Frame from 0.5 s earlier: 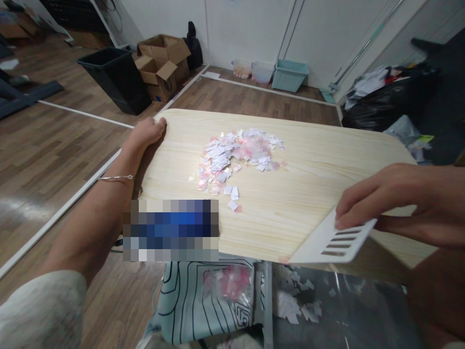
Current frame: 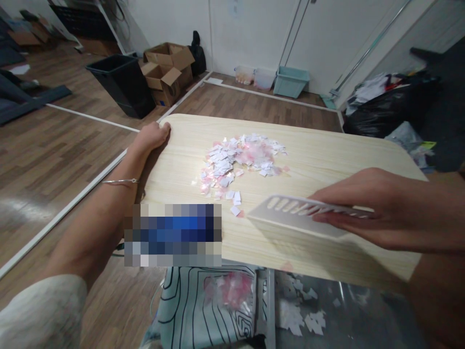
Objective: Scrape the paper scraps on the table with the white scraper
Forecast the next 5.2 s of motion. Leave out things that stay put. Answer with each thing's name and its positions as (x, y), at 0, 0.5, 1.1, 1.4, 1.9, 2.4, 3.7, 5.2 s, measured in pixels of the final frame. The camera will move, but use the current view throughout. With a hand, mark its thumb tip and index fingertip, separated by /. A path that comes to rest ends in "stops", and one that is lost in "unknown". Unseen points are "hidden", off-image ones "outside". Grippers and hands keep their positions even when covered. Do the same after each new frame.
white slotted scraper: hidden hidden (283, 294) (283, 292) (306, 205) (297, 212) (350, 239) (310, 236)

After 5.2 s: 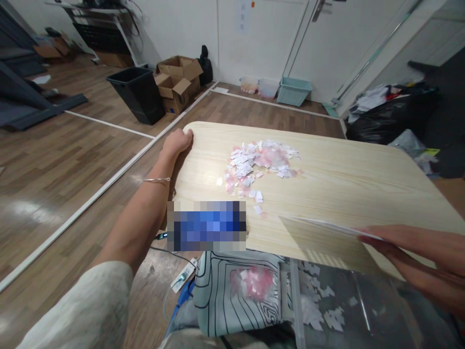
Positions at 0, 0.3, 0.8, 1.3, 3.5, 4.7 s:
white slotted scraper: (333, 229) (339, 230) (344, 234) hidden (315, 208) (314, 190)
right hand: (376, 245)/(361, 238) (360, 231)/(360, 229) (341, 234)/(330, 229) unknown

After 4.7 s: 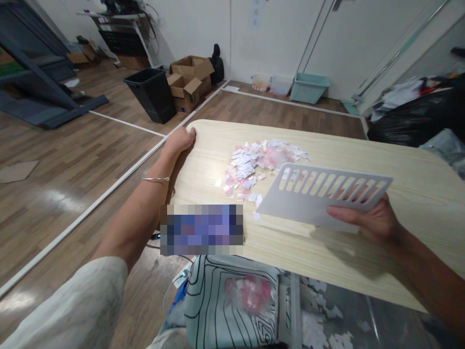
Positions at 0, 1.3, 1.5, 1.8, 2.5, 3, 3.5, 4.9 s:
white slotted scraper: (321, 197) (316, 208) (320, 205) (318, 204) (320, 205) (320, 205) (323, 209) (319, 206)
white paper scrap: (256, 215) (261, 232) (263, 236) (264, 237) (264, 237) (267, 237) (272, 244) (288, 243)
right hand: (325, 207)/(325, 205) (322, 215)/(330, 214) (328, 212)/(333, 210) (325, 212)/(334, 212) (329, 211)/(331, 209) (328, 211)/(333, 211) (330, 216)/(328, 210) (328, 216)/(326, 211)

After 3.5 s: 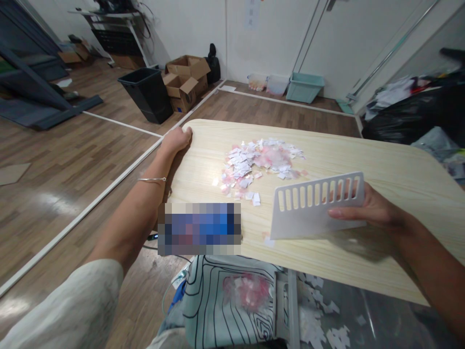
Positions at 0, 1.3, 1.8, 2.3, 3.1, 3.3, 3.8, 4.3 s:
white slotted scraper: (318, 207) (315, 204) (321, 223) (325, 212) (321, 195) (321, 197) (314, 203) (315, 199)
white paper scrap: (270, 241) (285, 240) (301, 265) hidden hidden hidden hidden hidden
left hand: (190, 128)/(183, 135) (191, 128)/(184, 135) (191, 127)/(184, 134) (190, 127)/(184, 134) (174, 114)/(177, 119) (182, 112)/(183, 121) (188, 126)/(188, 119) (197, 131)/(191, 121)
right hand: (325, 213)/(323, 207) (323, 213)/(321, 208) (334, 223)/(336, 218) (335, 214)/(333, 207) (328, 196)/(321, 185) (327, 197)/(319, 184) (323, 209)/(312, 197) (324, 204)/(317, 191)

